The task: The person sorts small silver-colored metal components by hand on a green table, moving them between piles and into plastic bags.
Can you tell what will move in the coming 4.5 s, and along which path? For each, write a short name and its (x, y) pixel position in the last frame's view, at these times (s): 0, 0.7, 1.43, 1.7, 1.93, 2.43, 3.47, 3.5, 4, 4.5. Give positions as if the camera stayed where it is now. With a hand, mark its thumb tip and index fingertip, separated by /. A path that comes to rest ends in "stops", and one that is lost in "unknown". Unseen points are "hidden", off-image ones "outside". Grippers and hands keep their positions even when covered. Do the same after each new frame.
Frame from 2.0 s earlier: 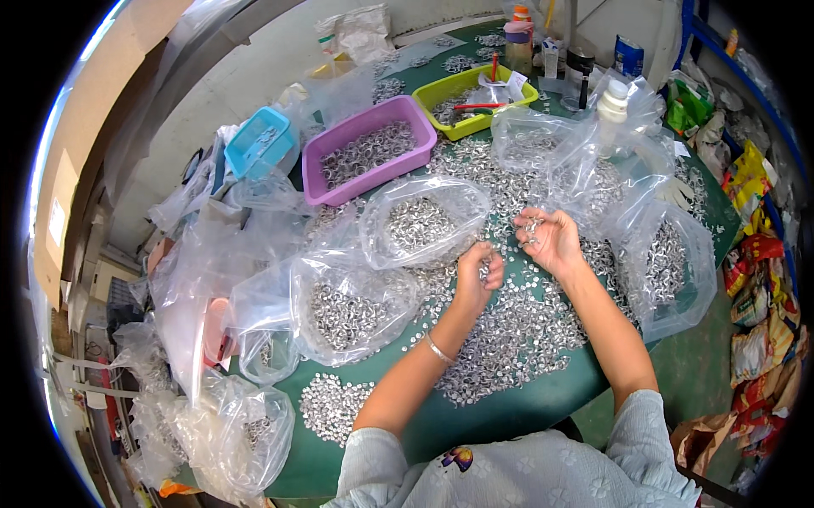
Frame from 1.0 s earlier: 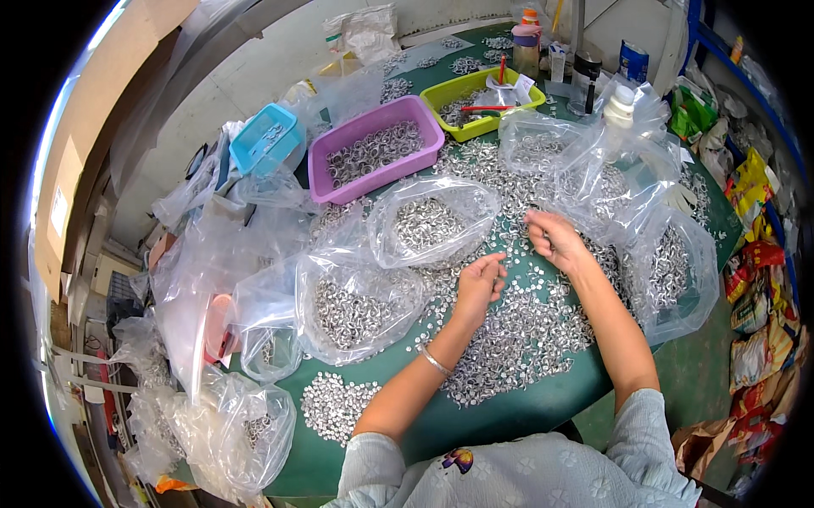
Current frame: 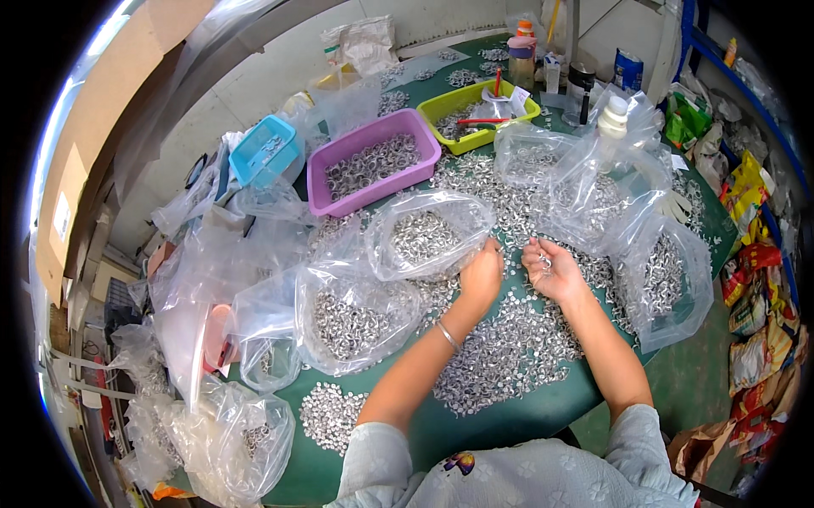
handful of curved silver metal parts: hidden (480, 312) (507, 348) (501, 345) (492, 347) (477, 348) hidden hidden (465, 334) (442, 366)
left hand: (498, 256)/(491, 250) (483, 293)/(490, 293) (493, 326)/(511, 319) (491, 319)/(506, 319) (482, 317)/(494, 325) (477, 322)/(488, 316) (474, 294)/(461, 294) (473, 293)/(461, 294) (466, 303)/(478, 308) (431, 337)/(445, 346)
right hand: (537, 234)/(529, 241) (510, 242)/(514, 240) (508, 316)/(502, 319) (507, 307)/(503, 299) (518, 238)/(517, 232) (504, 261)/(505, 258) (511, 268)/(506, 263) (510, 270)/(504, 265) (477, 320)/(471, 314) (493, 330)/(485, 306)

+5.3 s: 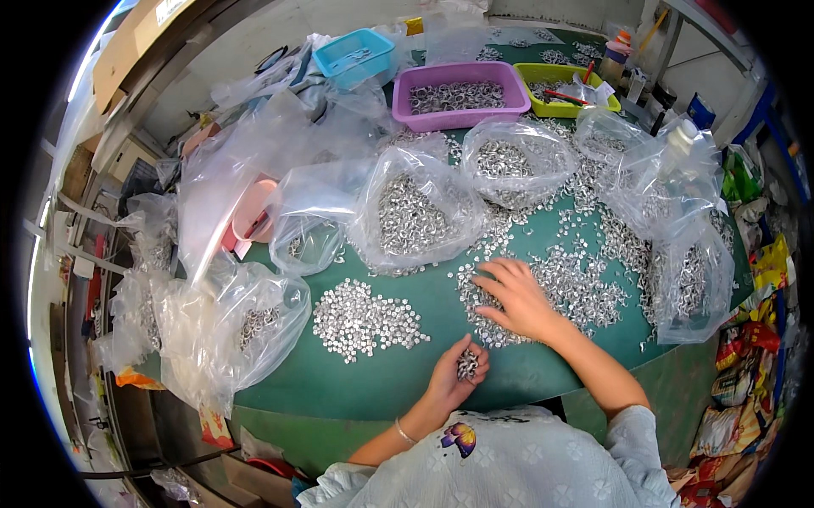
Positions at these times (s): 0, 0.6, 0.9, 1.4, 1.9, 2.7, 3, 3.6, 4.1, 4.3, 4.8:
handful of curved silver metal parts: (467, 364) (465, 364) (473, 364) (495, 350) (522, 344) (560, 335) (679, 311) (701, 275) hidden hidden hidden
left hand: (466, 335)/(475, 352) (465, 337)/(480, 339) (475, 338)/(488, 336) (486, 325)/(503, 328) (525, 332)/(539, 317) (502, 339)/(515, 336) (492, 335)/(502, 331) (491, 335)/(500, 331) (523, 352)/(518, 313) (520, 352)/(511, 305) (527, 346)/(517, 298)
right hand: (482, 314)/(476, 281) (492, 270)/(492, 260) (479, 248)/(483, 244) (518, 334)/(512, 319) (521, 319)/(497, 309) (563, 309)/(559, 315) (688, 290)/(686, 290) (713, 268)/(710, 259) (714, 268)/(712, 255) (660, 302)/(661, 285) (606, 326)/(631, 306)

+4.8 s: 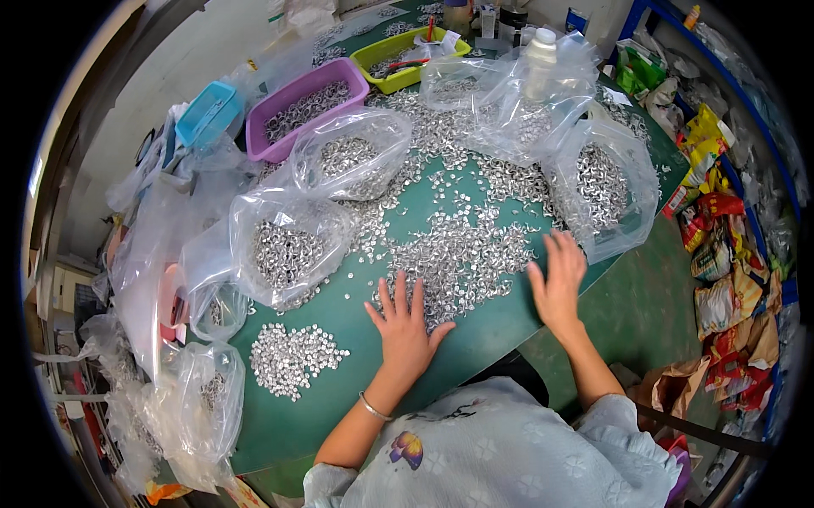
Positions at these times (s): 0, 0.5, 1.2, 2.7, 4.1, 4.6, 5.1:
left hand: (451, 321)/(419, 280) (470, 271)/(453, 231) (511, 206)/(514, 177) (486, 216)/(497, 198) (467, 247)/(489, 229) (461, 251)/(475, 240) (462, 269)/(473, 251)
right hand: (527, 269)/(546, 239) (540, 259)/(565, 233) (524, 243)/(546, 215) (559, 215)/(564, 201) (494, 266)/(498, 231) (514, 209)/(516, 198) (516, 233)/(507, 230)

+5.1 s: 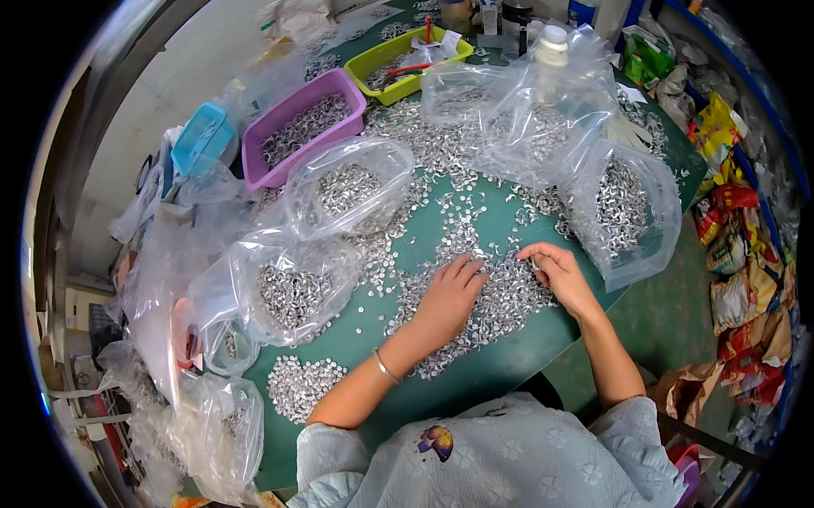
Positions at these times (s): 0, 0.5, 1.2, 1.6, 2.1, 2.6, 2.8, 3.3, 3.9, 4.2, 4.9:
few small silver metal pieces: hidden hidden (532, 287) (495, 314) (513, 321) (446, 339) (440, 347) (325, 389) hidden hidden hidden
left hand: (474, 297)/(485, 278) (462, 321)/(470, 304) (471, 331)/(476, 310) (483, 317)/(482, 295) (471, 325)/(480, 315) (427, 353)/(443, 333) (423, 358)/(439, 335) (313, 390)/(315, 378) (362, 374)/(359, 358) (438, 299)/(434, 277) (456, 263)/(454, 250)
right hand: (531, 258)/(521, 254) (522, 259)/(527, 251) (516, 262)/(511, 275) (492, 299)/(487, 310) (506, 302)/(499, 307) (452, 328)/(446, 322) (443, 338)/(435, 333) (456, 346)/(448, 344) (515, 298)/(518, 273) (474, 287)/(475, 273) (545, 240)/(538, 244)

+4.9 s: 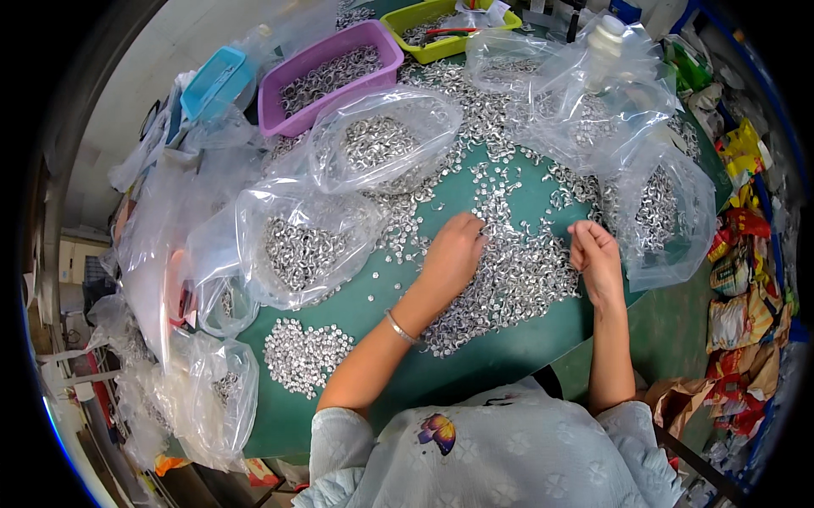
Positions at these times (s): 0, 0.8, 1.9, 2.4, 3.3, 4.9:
left hand: (482, 237)/(482, 224) (472, 248)/(475, 240) (471, 236)/(466, 213) (481, 222)/(481, 213) (531, 291)/(537, 275) (493, 288)/(503, 260)
right hand: (578, 228)/(570, 231) (534, 248)/(535, 240) (545, 75)/(547, 71) (540, 246)/(537, 240) (563, 286)/(564, 283) (540, 243)/(546, 239)

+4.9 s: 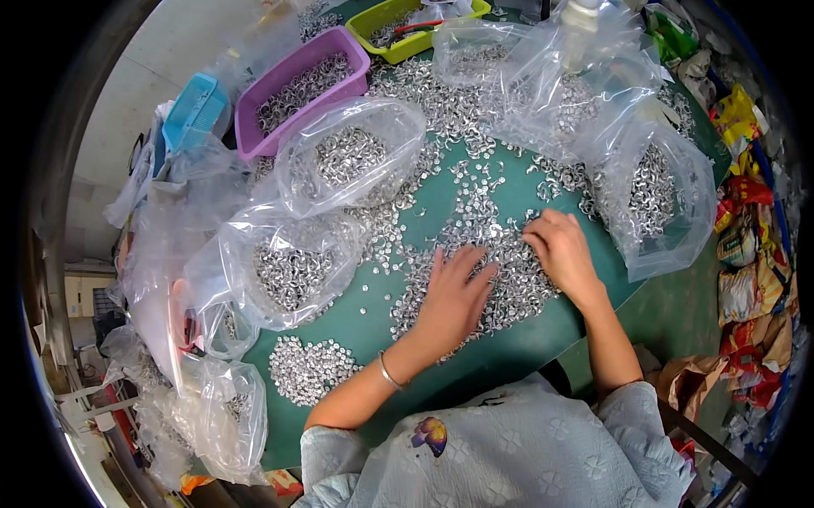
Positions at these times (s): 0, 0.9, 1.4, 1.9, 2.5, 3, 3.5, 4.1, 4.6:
left hand: (484, 290)/(492, 260) (454, 230)/(460, 212) (466, 264)/(467, 238) (464, 302)/(479, 278) (462, 263)/(464, 240) (467, 226)/(467, 206) (485, 260)/(494, 238) (533, 174)/(534, 155) (519, 185)/(525, 176)
right hand: (529, 238)/(535, 234) (548, 246)/(549, 237) (555, 261)/(555, 250) (557, 283)/(557, 261) (551, 256)/(553, 245) (569, 243)/(564, 237) (544, 209)/(552, 198) (580, 201)/(574, 218) (575, 195)/(574, 172)

